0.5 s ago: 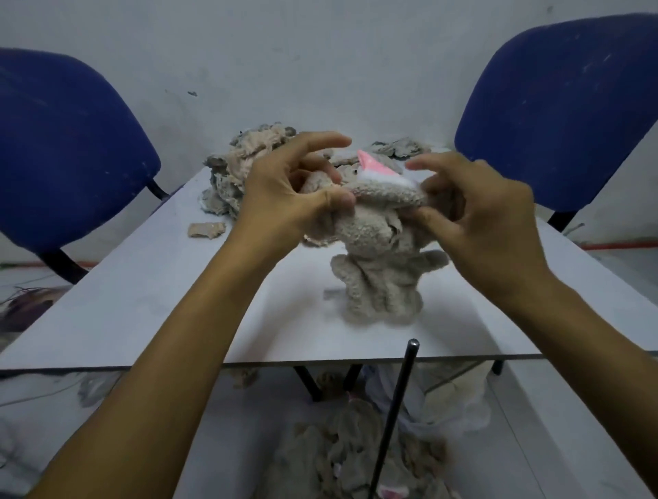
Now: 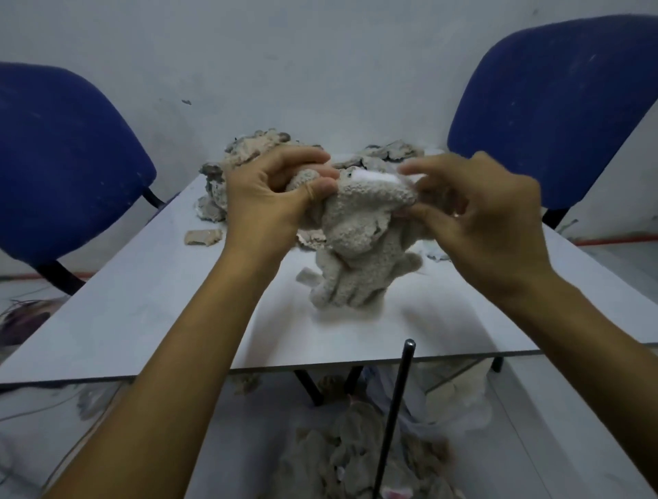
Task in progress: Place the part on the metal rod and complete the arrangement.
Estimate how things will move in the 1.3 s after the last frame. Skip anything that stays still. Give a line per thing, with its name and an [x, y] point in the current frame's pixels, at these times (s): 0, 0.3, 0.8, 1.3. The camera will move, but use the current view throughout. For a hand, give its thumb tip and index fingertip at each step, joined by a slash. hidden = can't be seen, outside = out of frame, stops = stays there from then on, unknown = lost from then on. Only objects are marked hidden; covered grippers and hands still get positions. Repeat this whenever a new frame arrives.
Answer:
grey plush toy skin with pink and white tip: [362, 235] [367, 236] [367, 239] [374, 258]
left hand: [334, 184]/[324, 156] [326, 184]/[317, 159] [325, 181]/[327, 161] [372, 252]/[376, 228]
right hand: [408, 205]/[406, 166] [398, 213]/[398, 178] [390, 203]/[394, 162] [396, 180]/[396, 163]

